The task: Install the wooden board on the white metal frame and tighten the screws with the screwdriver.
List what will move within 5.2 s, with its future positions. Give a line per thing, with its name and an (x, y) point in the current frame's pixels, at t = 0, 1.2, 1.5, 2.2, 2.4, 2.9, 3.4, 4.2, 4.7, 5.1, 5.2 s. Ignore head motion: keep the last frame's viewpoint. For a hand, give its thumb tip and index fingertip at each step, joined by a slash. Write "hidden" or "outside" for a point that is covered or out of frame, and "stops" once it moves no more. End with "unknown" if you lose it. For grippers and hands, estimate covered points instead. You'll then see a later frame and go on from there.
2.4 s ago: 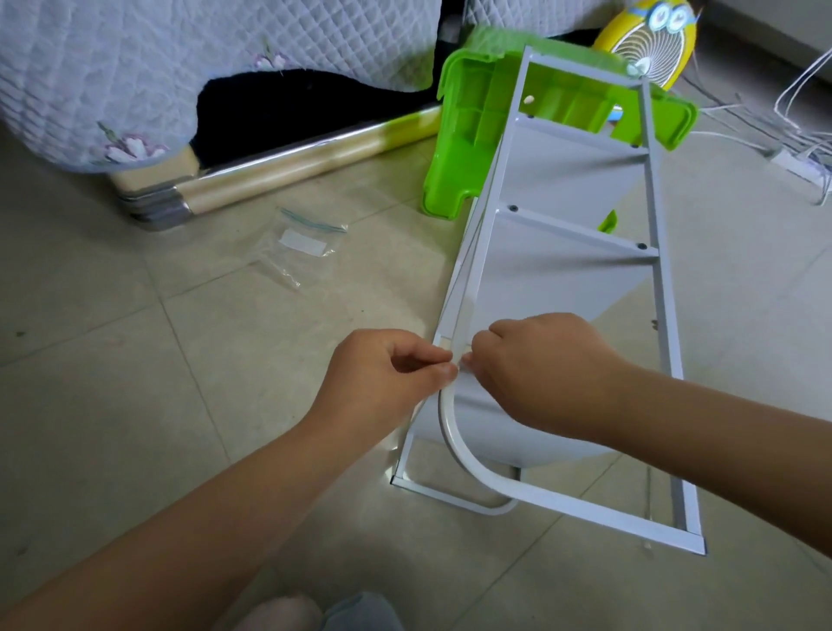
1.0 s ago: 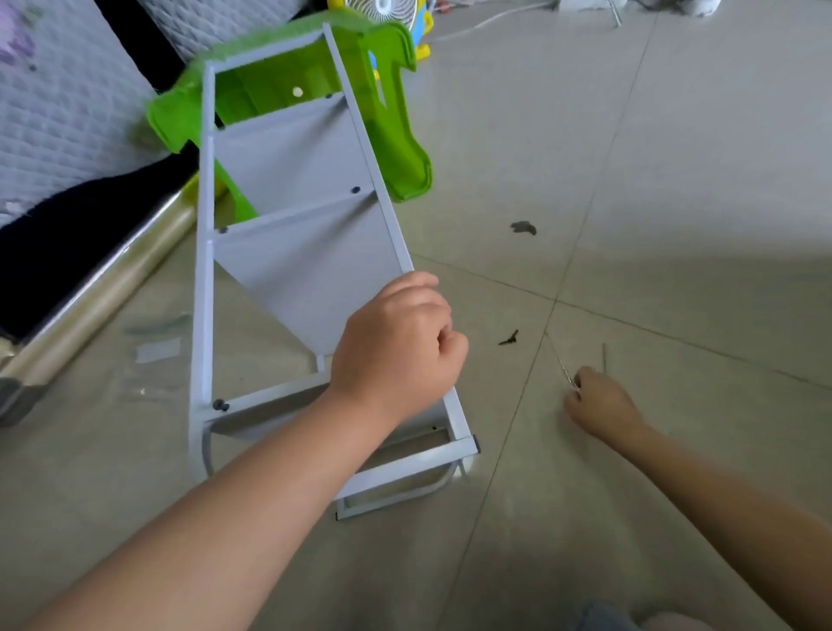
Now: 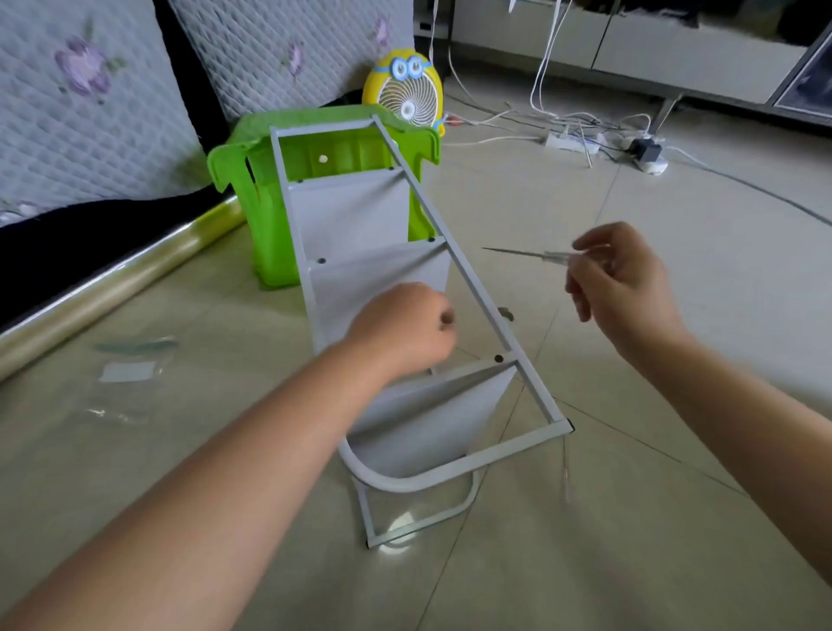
white metal shelf rack with boards: (390, 306) (360, 325) stops
clear-handled screwdriver: (546, 256) (381, 323) (377, 331) (376, 331) (377, 332) (377, 345) (355, 348) (343, 351) (357, 350) (354, 352) (370, 339)
left hand: (452, 313)/(453, 314) (342, 414)/(347, 380) (348, 406)/(354, 364) (348, 405)/(335, 359) (348, 408)/(336, 370) (348, 404)/(337, 367) (351, 402)/(341, 371) (348, 400)/(339, 366) stops
right hand: (573, 255)/(569, 248) (378, 267)/(386, 288) (373, 280)/(381, 300) (361, 301)/(383, 314) (363, 305)/(383, 313) (361, 301)/(409, 309) (328, 333)/(356, 325) (320, 309)/(392, 315) (359, 308)/(363, 315) (318, 298)/(396, 303) (329, 280)/(400, 301)

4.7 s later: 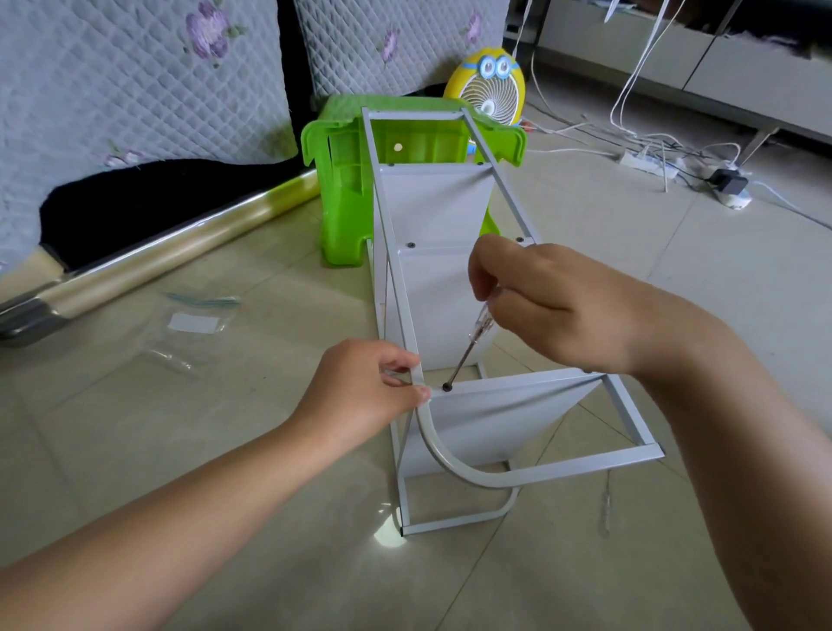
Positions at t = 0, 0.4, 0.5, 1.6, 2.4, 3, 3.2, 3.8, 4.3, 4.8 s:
clear-handled screwdriver: (477, 332) (477, 332) (482, 323) (483, 332) (471, 328) (459, 350) (457, 350) (475, 338) (465, 359) (466, 354)
left hand: (428, 381)/(420, 344) (427, 382)/(420, 344) (428, 381)/(420, 344) (425, 380)/(418, 343) (425, 394)/(428, 356) (422, 398)/(416, 375) (423, 397)/(417, 375) stops
right hand: (486, 290)/(488, 298) (447, 274)/(531, 290) (451, 258)/(521, 290) (488, 310)/(483, 313) (440, 255)/(447, 311) (460, 251)/(466, 291) (458, 248)/(461, 285) (462, 279)/(463, 319) (460, 255)/(450, 268) (461, 260)/(460, 257)

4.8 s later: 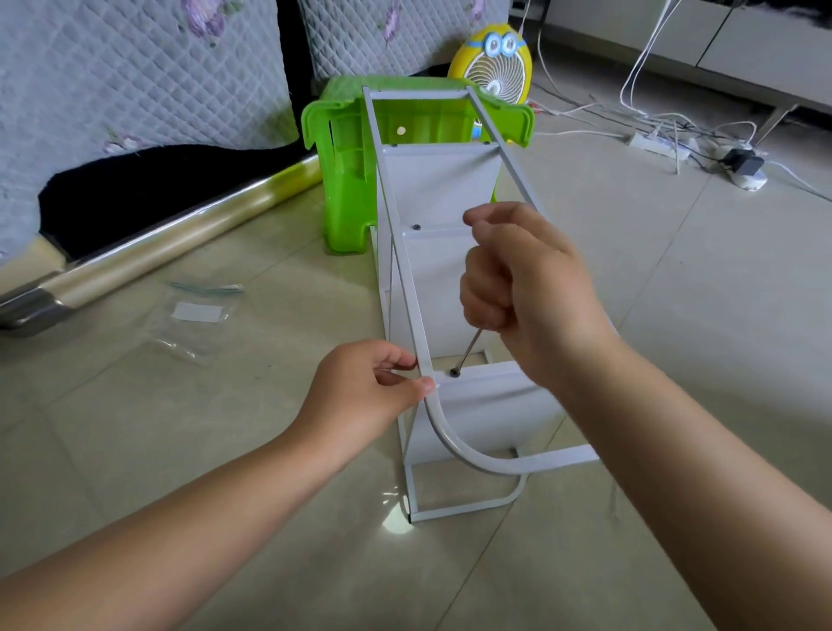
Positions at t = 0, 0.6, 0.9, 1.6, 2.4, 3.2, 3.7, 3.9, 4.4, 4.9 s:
white metal shelf rack with boards: (449, 293) (450, 293) (452, 294) (441, 296) (446, 294) (451, 294) (455, 294) (462, 294) (491, 300) (508, 298)
clear-handled screwdriver: (476, 336) (459, 350) (462, 355) (436, 351) (469, 329) (467, 340) (486, 336) (630, 297) (695, 473) (680, 578)
left hand: (435, 378)/(425, 362) (434, 379)/(425, 363) (433, 378)/(422, 364) (436, 377)/(429, 365) (438, 378)/(433, 367) (436, 380)/(433, 373) (435, 377)/(432, 372) (425, 371)/(415, 339) (566, 371)/(538, 360) (567, 356)/(540, 359)
right hand: (469, 238)/(468, 233) (514, 185)/(537, 276) (539, 185)/(535, 262) (445, 207)/(501, 272) (472, 187)/(517, 253) (503, 190)/(531, 269) (505, 188)/(528, 258) (668, 194)/(684, 231) (676, 418)/(661, 415) (653, 503)/(655, 494)

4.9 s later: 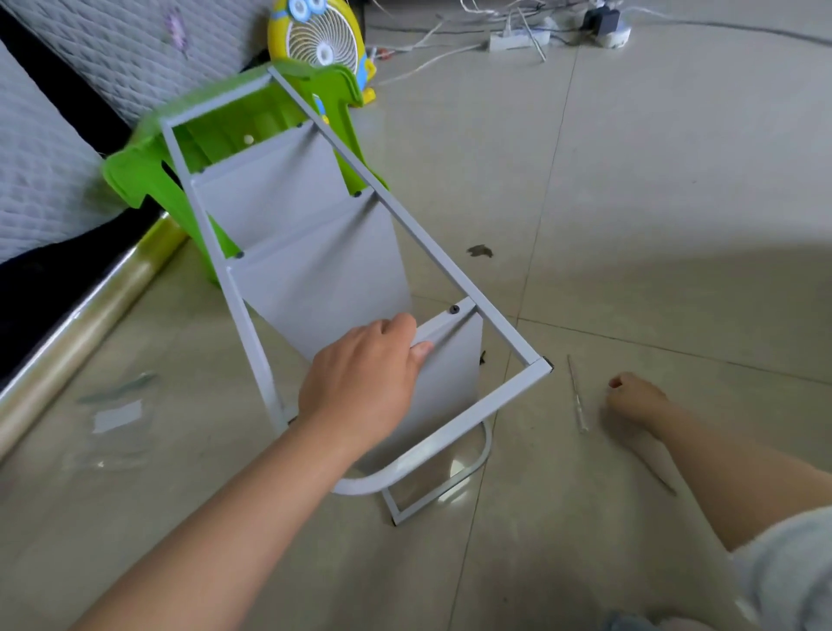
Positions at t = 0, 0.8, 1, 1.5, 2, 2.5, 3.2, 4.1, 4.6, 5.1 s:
white metal shelf rack with boards: (338, 293) (302, 299) (272, 318) (266, 336) (276, 341) (319, 347) (304, 367) (294, 305) (282, 298) (266, 305)
left hand: (426, 322)/(399, 338) (350, 363)/(332, 374) (316, 392)/(298, 393) (153, 375)/(203, 415) (133, 358)/(143, 388) (178, 381)/(189, 414) (186, 331)/(221, 344) (169, 284)/(181, 301) (227, 272)/(193, 249) (392, 274)/(406, 259)
right hand: (612, 398)/(614, 387) (462, 334)/(471, 342) (451, 362)/(461, 366) (427, 400)/(430, 399) (415, 347)/(429, 373) (436, 292)/(446, 325) (279, 326)/(311, 358) (356, 235)/(363, 249) (353, 213)/(354, 236) (593, 375)/(594, 384)

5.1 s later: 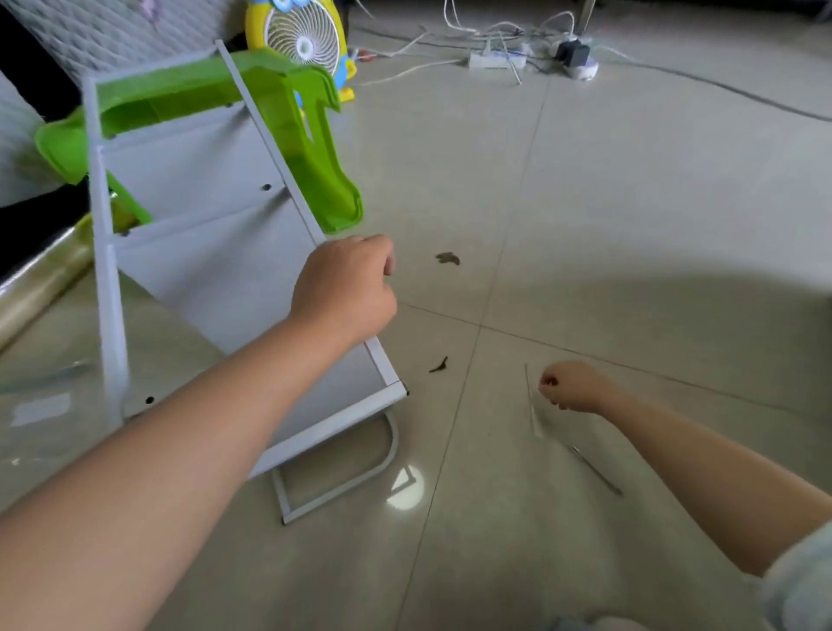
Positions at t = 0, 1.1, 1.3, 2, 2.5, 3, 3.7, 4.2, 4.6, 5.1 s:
white metal shelf rack with boards: (227, 293) (231, 272) (230, 272) (195, 285) (144, 295) (137, 298) (120, 302) (125, 300) (132, 299) (171, 295)
small black screw: (442, 363) (459, 372) (427, 374) (138, 391) (138, 397) hidden hidden (128, 402) (158, 390) (153, 393)
left hand: (363, 272)/(378, 259) (344, 251)/(344, 276) (348, 244)/(346, 273) (162, 396)/(127, 372) (150, 402)/(104, 394) (137, 417)/(113, 408) (130, 416)/(103, 416) (133, 418)/(101, 421) (133, 418)/(104, 418) (130, 418)/(132, 403)
right hand: (548, 386)/(549, 395) (463, 369)/(462, 373) (454, 337)/(455, 340) (189, 372)/(176, 389) (188, 369)/(179, 389) (196, 385)/(125, 407) (213, 400)/(162, 401) (107, 402)/(178, 374) (159, 377)/(200, 377) (135, 388)/(156, 384)

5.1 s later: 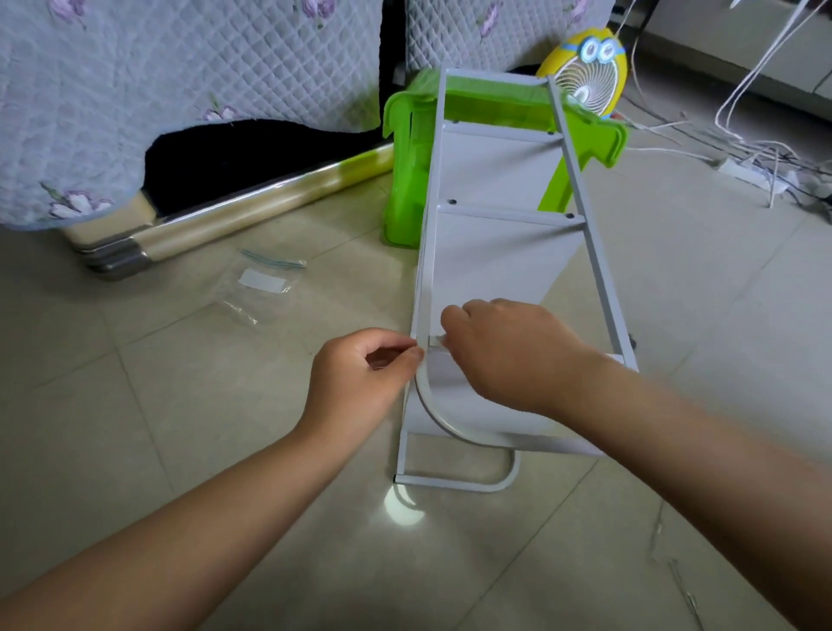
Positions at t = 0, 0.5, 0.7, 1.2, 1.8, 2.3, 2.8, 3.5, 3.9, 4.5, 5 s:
white metal shelf rack with boards: (497, 273) (517, 284) (517, 279) (542, 288) (532, 275) (492, 275) stops
clear-handled screwdriver: (685, 592) (685, 592) (685, 592) (717, 565) (621, 260) (508, 267) (503, 273) (503, 276) (503, 281) stops
left hand: (414, 345)/(419, 335) (692, 354)/(675, 333) (649, 367)/(644, 374) (660, 381)/(646, 393) (479, 283)/(490, 288) (431, 349)/(435, 345) (434, 345)/(432, 344) (431, 341)/(431, 333) stops
right hand: (439, 328)/(453, 333) (713, 450)/(724, 467) (687, 576)/(707, 592) (708, 518)/(721, 532) (646, 233)/(670, 204) (528, 235)/(544, 199) (523, 243)/(513, 210) (524, 243)/(498, 214) (523, 250)/(498, 220) (525, 248)/(504, 231) (532, 242)/(511, 224)

